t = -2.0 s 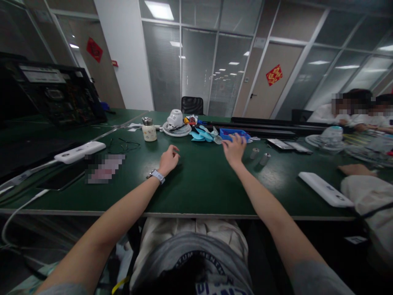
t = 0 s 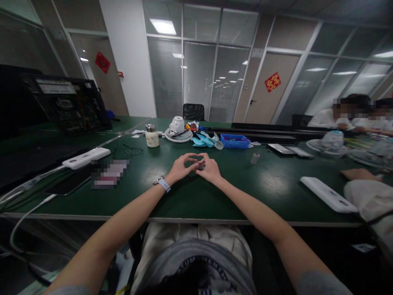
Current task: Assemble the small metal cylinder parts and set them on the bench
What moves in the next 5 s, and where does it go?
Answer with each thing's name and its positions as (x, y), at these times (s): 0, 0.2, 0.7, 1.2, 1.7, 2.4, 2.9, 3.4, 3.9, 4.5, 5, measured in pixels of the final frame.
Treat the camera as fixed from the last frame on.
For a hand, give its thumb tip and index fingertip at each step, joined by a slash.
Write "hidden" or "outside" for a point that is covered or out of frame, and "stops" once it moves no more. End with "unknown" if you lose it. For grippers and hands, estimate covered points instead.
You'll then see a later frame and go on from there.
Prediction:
silver metal cylinder: (200, 165) (201, 165) (197, 166) (199, 167) (206, 161) (207, 166) (199, 166) (202, 165) (228, 154) (271, 164) (270, 165)
left hand: (197, 166)/(197, 155) (197, 166)/(196, 155) (193, 159)/(189, 152) (186, 168)/(185, 159) (187, 168)/(186, 160) (187, 158)/(187, 162) (182, 159)/(184, 166) (183, 157)/(184, 165) (185, 158)/(184, 166) (185, 158)/(184, 165) (177, 156)/(176, 157)
right hand: (196, 170)/(197, 156) (197, 169)/(201, 156) (195, 170)/(200, 159) (196, 174)/(200, 166) (208, 159)/(203, 159) (206, 158)/(203, 159) (196, 170)/(195, 161) (205, 159)/(200, 161) (221, 155)/(227, 148) (265, 165)/(280, 160) (186, 169)/(188, 166)

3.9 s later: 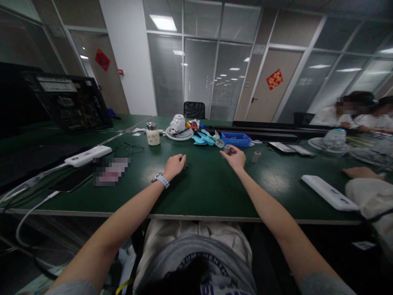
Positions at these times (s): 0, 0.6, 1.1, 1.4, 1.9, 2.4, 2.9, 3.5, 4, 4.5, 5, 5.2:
silver metal cylinder: (228, 152) (272, 162) stops
dull grey metal cylinder: (256, 157) (256, 157) (256, 157) (256, 157) (256, 157) (256, 157) (256, 157) (256, 157) (211, 158) (196, 164) stops
left hand: (186, 155)/(185, 164) (186, 156)/(185, 163) (178, 154)/(176, 155) (179, 158)/(177, 156) (180, 159)/(179, 156) (181, 159)/(179, 156) (181, 160)/(180, 156) (181, 161)/(180, 157) (191, 157)/(187, 154) (197, 162)/(193, 155) (195, 160)/(192, 156) (192, 155)/(186, 150)
right hand: (222, 153)/(227, 146) (266, 163)/(281, 158) (187, 167)/(189, 164) (184, 166)/(186, 162) (268, 150)/(269, 150) (275, 157)/(275, 157) (274, 159)/(274, 159) (253, 152)/(262, 149) (210, 154)/(216, 146) (192, 167)/(196, 155) stops

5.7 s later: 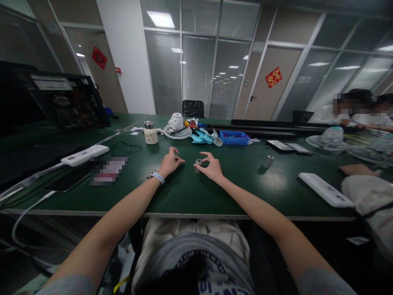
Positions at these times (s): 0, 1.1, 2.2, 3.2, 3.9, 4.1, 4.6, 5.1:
dull grey metal cylinder: (198, 163) (205, 157) (209, 162) (204, 163) (205, 162) (205, 163) (206, 164) (254, 152)
left hand: (184, 161)/(179, 153) (175, 152)/(179, 157) (177, 153)/(180, 158) stops
right hand: (196, 166)/(201, 153) (206, 155)/(202, 155) (212, 152)/(201, 156) (206, 161)/(202, 159) (199, 166)/(203, 159) (200, 166)/(203, 159) (203, 159)/(204, 158) (250, 151)/(256, 148)

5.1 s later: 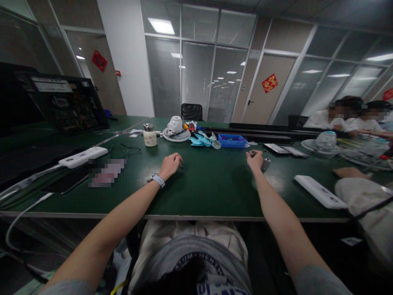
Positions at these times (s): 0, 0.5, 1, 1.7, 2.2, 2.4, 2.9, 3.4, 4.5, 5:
silver metal cylinder: (266, 164) (266, 164) (266, 164) hidden hidden hidden (267, 160) (264, 152) (202, 160) (203, 159)
tiny dark metal ring: (182, 167) (182, 167) (182, 167) (247, 145) (253, 153) stops
left hand: (178, 157)/(181, 161) (178, 158)/(181, 162) (173, 157)/(173, 157) (175, 158)/(175, 159) (177, 158)/(176, 159) (177, 158)/(176, 159) (181, 162)/(180, 162) (180, 159)/(179, 160) (202, 157)/(204, 158) (190, 160)/(191, 161)
right hand: (248, 153)/(254, 151) (250, 156)/(254, 152) (189, 168)/(187, 161) (249, 145)/(248, 145) (255, 152)/(254, 153) (254, 152)/(254, 154) (261, 160)/(266, 160) (256, 153)/(262, 151) (200, 169)/(199, 162) (201, 167)/(200, 163)

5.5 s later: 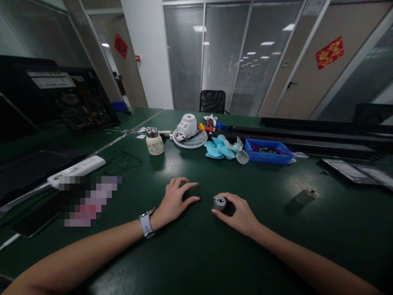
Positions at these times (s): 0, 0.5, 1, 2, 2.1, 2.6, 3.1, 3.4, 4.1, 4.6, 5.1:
silver metal cylinder: (220, 203) (219, 204) (296, 211) (305, 183) stops
dull grey metal cylinder: (306, 197) (306, 197) (306, 197) (306, 197) (306, 197) (306, 197) (306, 197) (306, 197) (306, 197) (306, 197) (239, 185)
tiny dark metal ring: (200, 198) (200, 198) (200, 198) (200, 198) (200, 198) (200, 198) (229, 182) (312, 180) stops
left hand: (197, 196)/(197, 183) (158, 179)/(146, 163) (183, 199)/(190, 182) (195, 197)/(201, 179) (194, 197)/(201, 179) (181, 174)/(185, 178) (182, 177)/(186, 181) (185, 177)/(187, 181) (186, 178)/(188, 181) (186, 178)/(188, 182) (195, 185)/(198, 181)
right hand: (215, 212)/(215, 199) (215, 212)/(214, 198) (287, 212)/(290, 202) (291, 180)/(296, 181) (292, 180)/(296, 181) (237, 200)/(235, 188) (232, 184)/(230, 181) (315, 180)/(316, 178) (314, 182)/(312, 178) (291, 176)/(300, 168) (238, 190)/(238, 180)

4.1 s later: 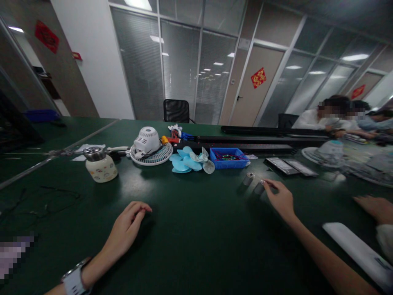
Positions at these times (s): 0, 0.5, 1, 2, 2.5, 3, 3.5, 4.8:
dull grey metal cylinder: (249, 179) (249, 179) (207, 201) (186, 212) (185, 215) (184, 214) (184, 212) (190, 208)
tiny dark metal ring: (251, 175) hidden hidden hidden (168, 215) (168, 216) (170, 215) (165, 214)
left hand: (146, 209)/(151, 211) (147, 209)/(151, 211) (159, 215)/(164, 207) (185, 209)/(187, 206) (165, 217)/(167, 213) (167, 219)/(170, 214) (168, 218)/(171, 213) (163, 212)/(167, 204)
right hand: (265, 183)/(263, 179) (249, 180)/(254, 171) (207, 209)/(206, 196) (182, 225)/(182, 211) (182, 227)/(182, 211) (182, 227)/(182, 211) (184, 226)/(182, 209) (187, 219)/(187, 204)

